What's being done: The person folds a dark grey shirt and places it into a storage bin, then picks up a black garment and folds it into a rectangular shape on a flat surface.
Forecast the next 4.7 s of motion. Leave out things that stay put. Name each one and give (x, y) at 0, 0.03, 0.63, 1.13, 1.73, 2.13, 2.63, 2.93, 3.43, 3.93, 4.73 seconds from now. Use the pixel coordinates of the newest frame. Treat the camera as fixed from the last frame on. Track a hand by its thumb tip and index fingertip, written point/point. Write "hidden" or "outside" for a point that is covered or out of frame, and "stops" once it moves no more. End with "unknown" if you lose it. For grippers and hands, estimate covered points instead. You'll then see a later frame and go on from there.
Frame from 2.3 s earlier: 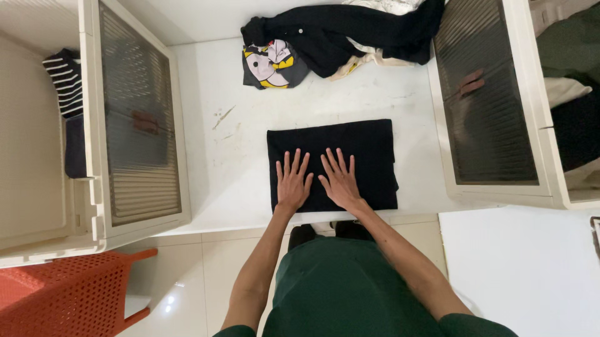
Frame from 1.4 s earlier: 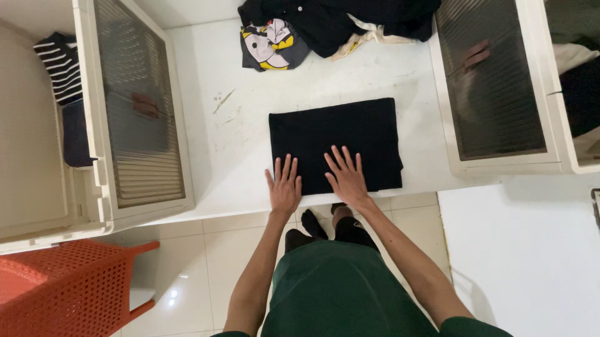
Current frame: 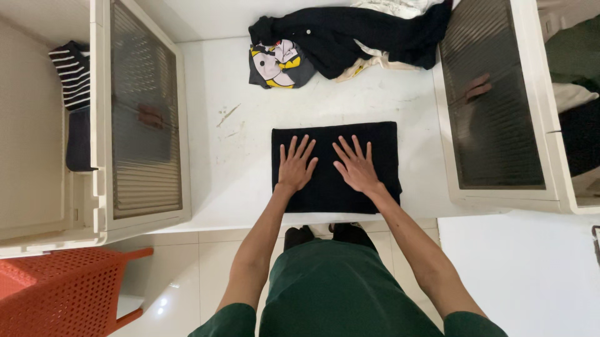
black folded t-shirt: (336, 168) (336, 168) (336, 168) (336, 168) (331, 181) (331, 187) (337, 172) (334, 171) (334, 171) (334, 173) (332, 179)
left hand: (313, 158)/(309, 138) (312, 156)/(307, 136) (335, 185)/(329, 164) (319, 212)/(313, 191) (284, 193)/(287, 172) (325, 237)/(313, 212) (310, 198)/(307, 179) (305, 207)/(297, 189) (300, 221)/(294, 215) (297, 212)/(292, 210) (296, 219)/(289, 225)
right hand: (337, 162)/(341, 141) (338, 161)/(341, 141) (336, 167)/(339, 142) (358, 178)/(364, 158) (354, 215)/(362, 197) (354, 214)/(354, 193) (346, 202)/(358, 183) (360, 213)/(369, 193) (369, 214)/(374, 201) (377, 201)/(387, 196) (375, 212)/(379, 214)

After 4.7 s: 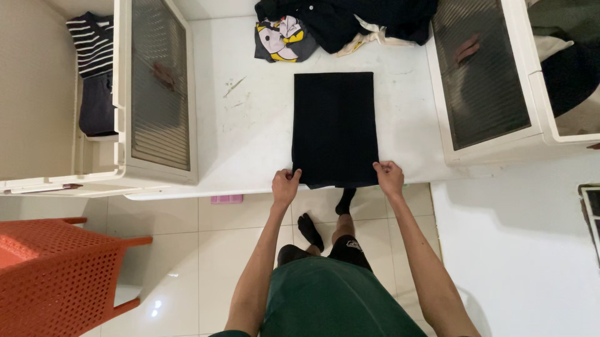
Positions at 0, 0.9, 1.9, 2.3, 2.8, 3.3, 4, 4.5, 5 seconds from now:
left hand: (300, 170)/(292, 177) (296, 170)/(290, 173) (320, 167)/(314, 155) (314, 172)/(305, 154) (304, 172)/(297, 162) (304, 171)/(304, 164) (301, 174)/(303, 167) (301, 173)/(299, 159) (290, 168)/(287, 159)
right hand: (375, 163)/(378, 167) (372, 171)/(379, 161) (348, 162)/(349, 149) (353, 167)/(362, 150) (369, 165)/(370, 158) (370, 167)/(373, 160) (380, 164)/(370, 161) (376, 174)/(374, 160) (384, 164)/(382, 151)

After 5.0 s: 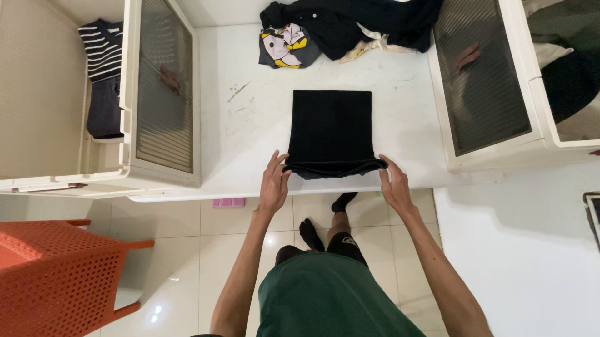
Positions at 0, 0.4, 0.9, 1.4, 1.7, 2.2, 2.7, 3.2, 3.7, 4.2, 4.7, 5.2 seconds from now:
black folded t-shirt: (333, 135) (330, 153) (326, 161) (327, 154) (324, 154) (326, 152) (325, 153) (322, 158) stops
left hand: (289, 170)/(287, 161) (284, 167)/(284, 175) (281, 148)/(283, 163) (294, 157)/(289, 141) (287, 155)/(285, 138) (286, 156)/(288, 134) (286, 161)/(283, 138) (298, 157)/(289, 142) (319, 148)/(297, 128) (317, 146)/(310, 125) (317, 152)/(306, 131) (321, 168)/(306, 150)
right hand: (383, 169)/(381, 156) (382, 168)/(383, 169) (371, 149)/(370, 155) (359, 145)/(361, 125) (359, 143)/(359, 123) (359, 143)/(361, 122) (361, 147)/(362, 127) (344, 156)/(349, 143) (334, 144)/(346, 125) (333, 142)/(344, 122) (333, 147)/(338, 128) (331, 156)/(331, 140)

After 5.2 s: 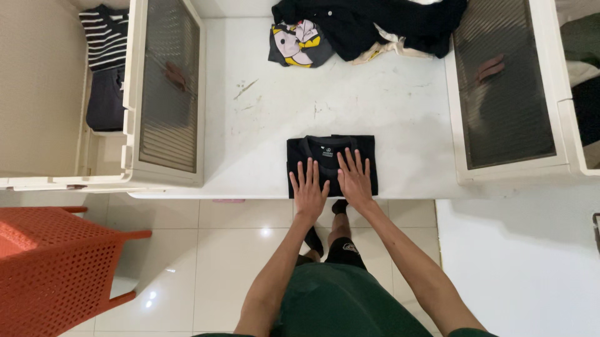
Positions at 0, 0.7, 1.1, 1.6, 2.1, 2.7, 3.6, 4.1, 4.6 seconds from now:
black folded t-shirt: (332, 167) (332, 167) (332, 167) (332, 167) (332, 167) (332, 167) (329, 174) (334, 175) (298, 167)
left hand: (328, 183)/(314, 163) (331, 173)/(329, 146) (331, 173)/(325, 146) (319, 177)/(304, 158) (292, 194)/(279, 177) (293, 196)/(284, 187) (305, 188)/(293, 189) (300, 186)/(295, 178) (256, 170)/(253, 163)
right hand: (339, 171)/(340, 154) (340, 164)/(341, 147) (342, 162)/(346, 143) (348, 166)/(356, 150) (360, 189)/(369, 171) (362, 197)/(371, 180) (370, 191)/(378, 178) (373, 185)/(382, 181) (329, 167)/(340, 166)

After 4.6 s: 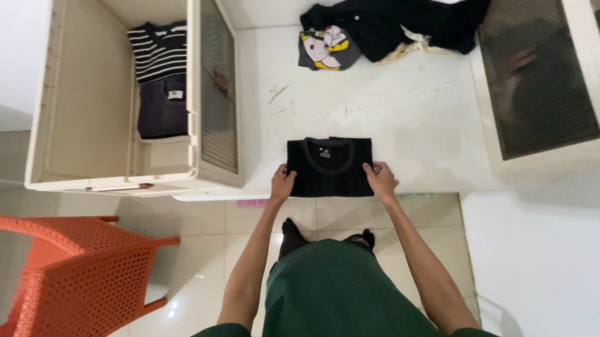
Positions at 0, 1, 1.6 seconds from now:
black folded t-shirt: (330, 168) (331, 160) (201, 41)
left hand: (294, 170)/(289, 164) (296, 145)/(292, 143) (87, 22)/(103, 5)
right hand: (364, 166)/(373, 166) (365, 151)/(363, 148) (238, 32)/(240, 13)

